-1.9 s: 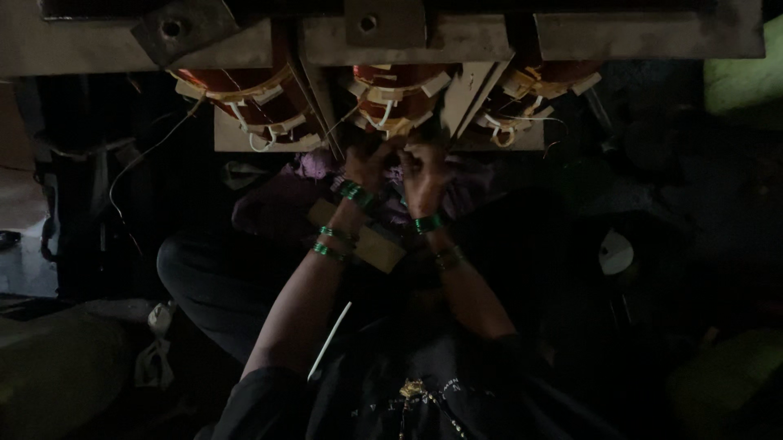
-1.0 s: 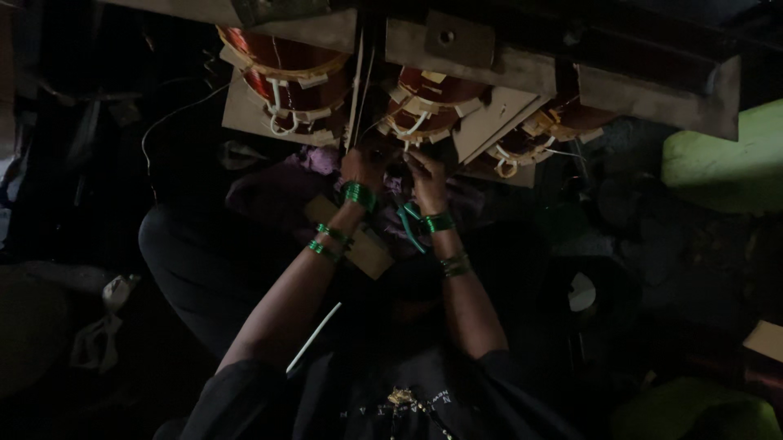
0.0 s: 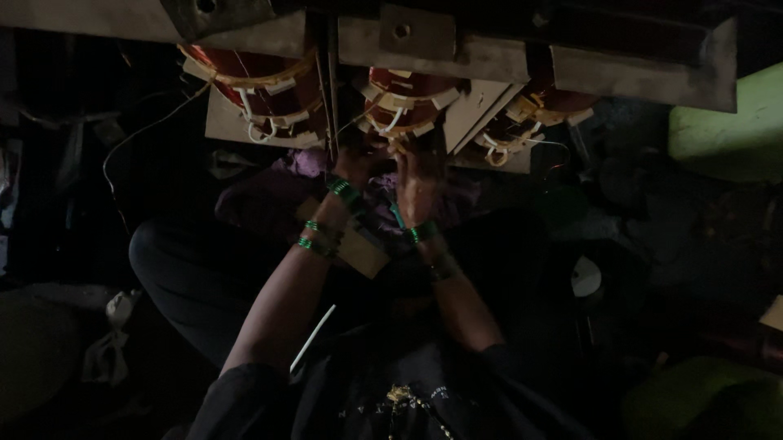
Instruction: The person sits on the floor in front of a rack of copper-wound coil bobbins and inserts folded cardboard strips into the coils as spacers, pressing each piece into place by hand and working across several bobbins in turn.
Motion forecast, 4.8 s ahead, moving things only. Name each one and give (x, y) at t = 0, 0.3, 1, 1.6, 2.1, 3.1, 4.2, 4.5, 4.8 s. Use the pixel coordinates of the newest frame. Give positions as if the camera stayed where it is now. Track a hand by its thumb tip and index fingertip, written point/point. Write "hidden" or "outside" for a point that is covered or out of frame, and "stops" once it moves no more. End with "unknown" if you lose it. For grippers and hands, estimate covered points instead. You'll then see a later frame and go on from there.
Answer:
left hand: (396, 144)/(390, 134) (391, 141)/(387, 125) (395, 143)/(400, 137) (388, 142)/(385, 129) (386, 150)/(387, 147) (383, 149)/(378, 149) (374, 145)/(379, 144) (401, 152)/(411, 135) (406, 145)/(414, 132)
right hand: (396, 147)/(399, 136) (392, 147)/(403, 142) (402, 133)/(407, 129) (392, 171)/(383, 131) (423, 203)/(432, 177) (552, 208)/(567, 195) (392, 144)/(392, 137) (398, 147)/(396, 141) (409, 143)/(413, 138)

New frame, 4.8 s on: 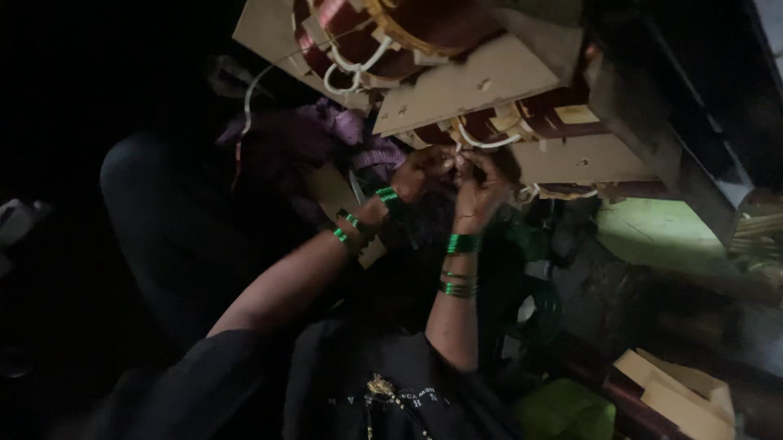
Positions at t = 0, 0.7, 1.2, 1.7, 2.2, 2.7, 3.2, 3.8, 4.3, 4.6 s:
tan cardboard strip: (343, 211) (343, 211) (343, 211) (343, 211) (367, 207) (458, 260) (484, 278) (480, 282) (478, 288) (474, 288)
left hand: (456, 156)/(465, 145) (450, 160)/(454, 147) (450, 160)/(449, 147) (448, 153)/(451, 143) (426, 215)/(424, 202) (434, 238)/(434, 228) (459, 246)/(467, 244) (448, 258)/(460, 258) (452, 271)/(458, 268) (448, 271)/(453, 270)
right hand: (460, 155)/(465, 152) (454, 178)/(465, 164) (454, 165)/(456, 149) (416, 215)/(425, 204) (398, 242)/(400, 235) (492, 281)/(495, 280) (528, 316)/(533, 307) (519, 312)/(510, 304) (513, 311)/(505, 304) (502, 301)/(502, 297)

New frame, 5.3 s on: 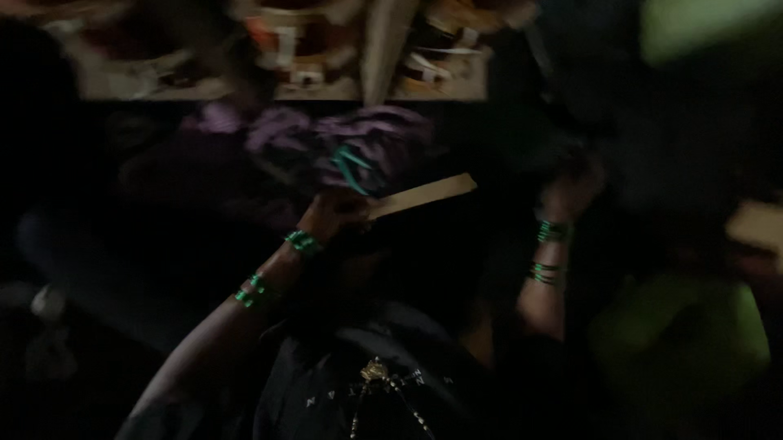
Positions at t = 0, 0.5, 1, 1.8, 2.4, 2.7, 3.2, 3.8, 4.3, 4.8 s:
tan cardboard strip: (418, 196) (341, 198) (317, 188) (311, 208) (294, 90) (274, 90) (284, 69) (283, 75) (282, 78) (250, 91)
left hand: (366, 213)/(374, 207) (301, 228)/(320, 213) (302, 169)/(307, 163) (298, 138)/(306, 128) (282, 71)/(261, 39) (274, 63)/(246, 24) (299, 75)/(286, 46) (294, 79)/(287, 55) (313, 74)/(309, 44) (299, 71)/(293, 45)
right hand: (550, 157)/(553, 168) (530, 136)/(535, 134) (540, 138)/(545, 119) (345, 138)/(326, 127) (322, 56)/(328, 50) (315, 63)/(320, 47) (303, 71)/(312, 37) (322, 69)/(326, 59) (312, 94)/(313, 91) (256, 68)/(268, 66)

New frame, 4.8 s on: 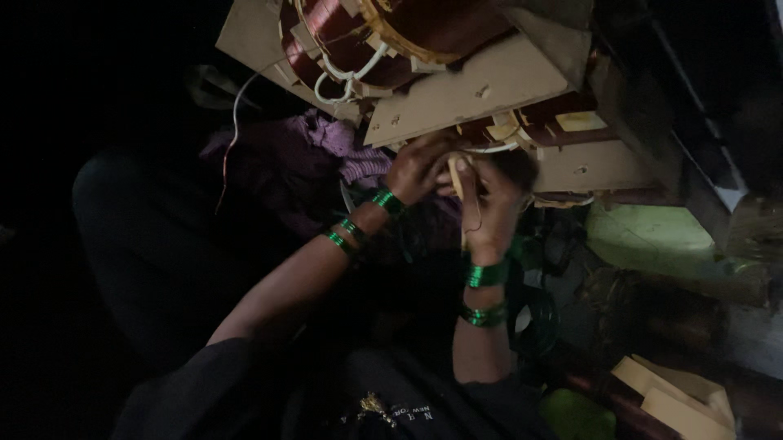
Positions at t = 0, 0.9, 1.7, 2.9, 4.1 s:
tan cardboard strip: (458, 180) (460, 158) (474, 188) (488, 175) (478, 146)
left hand: (445, 159)/(457, 142) (452, 164)/(463, 145) (459, 160)/(469, 147) (459, 154)/(460, 143) (467, 159)/(468, 149)
right hand: (466, 164)/(459, 159) (482, 170)/(490, 154) (476, 225)/(479, 217) (510, 167)/(515, 159) (487, 161)/(495, 149)

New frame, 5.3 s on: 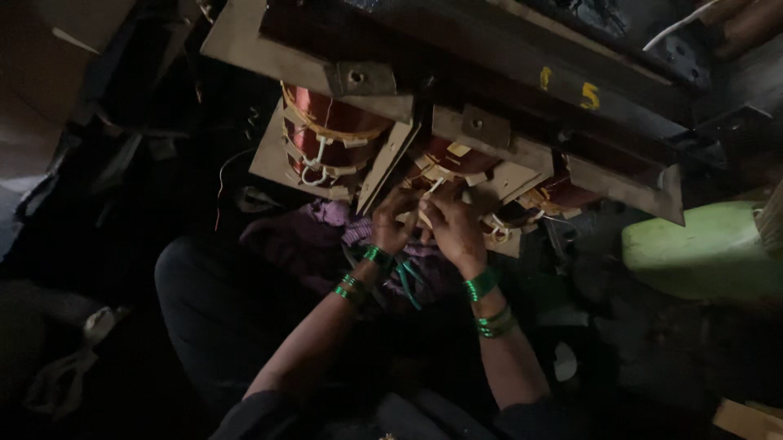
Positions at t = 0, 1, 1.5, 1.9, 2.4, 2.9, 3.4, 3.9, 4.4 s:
tan cardboard strip: (425, 210) (427, 202) (428, 196) (446, 215) (429, 203) (426, 194) (433, 197) (442, 201) (451, 206)
left hand: (412, 203)/(413, 192) (420, 193)/(418, 187) (429, 194)/(425, 185) (423, 199)/(424, 182) (420, 206)/(419, 194) (423, 193)/(415, 190) (426, 198)/(427, 187) stops
right hand: (421, 203)/(418, 205) (436, 192)/(436, 184) (432, 213)/(440, 188) (446, 221)/(455, 216) (428, 192)/(428, 198) (433, 187)/(437, 183) (438, 190)/(439, 182) (443, 213)/(449, 199) (456, 207)/(455, 211)

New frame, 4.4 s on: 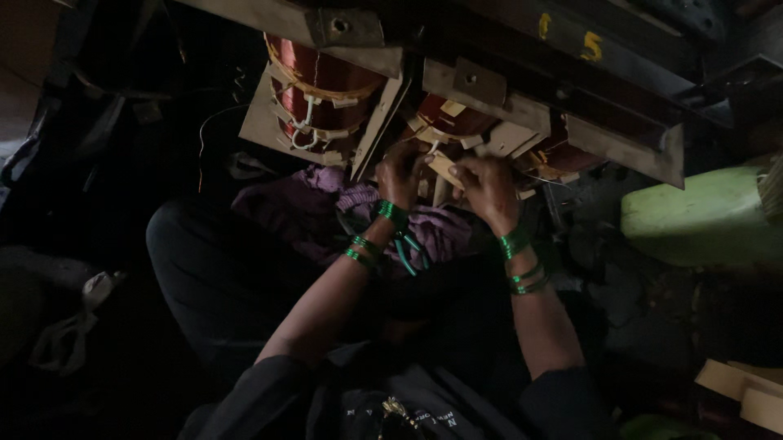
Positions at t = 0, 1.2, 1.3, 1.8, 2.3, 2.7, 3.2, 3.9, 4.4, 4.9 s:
tan cardboard strip: (444, 169) (431, 173) (434, 182) (447, 166) (419, 164) (427, 175) (431, 174) (432, 159) (427, 155) hidden
left hand: (425, 158)/(419, 149) (423, 160)/(421, 153) (427, 157)/(426, 148) (432, 156)/(429, 151) (423, 161)/(418, 155) (422, 157)/(407, 156) (426, 164)/(425, 155) (424, 175)/(414, 158) (418, 160)/(419, 154) (413, 171)/(400, 155)
right hand: (449, 168)/(448, 173) (436, 159)/(438, 147) (439, 161)/(443, 146) (445, 171)/(452, 171) (422, 160)/(428, 160) (431, 152)/(440, 150) (440, 157)/(440, 147) (422, 173)/(430, 167) (430, 162)/(438, 156) (415, 152)/(428, 152)

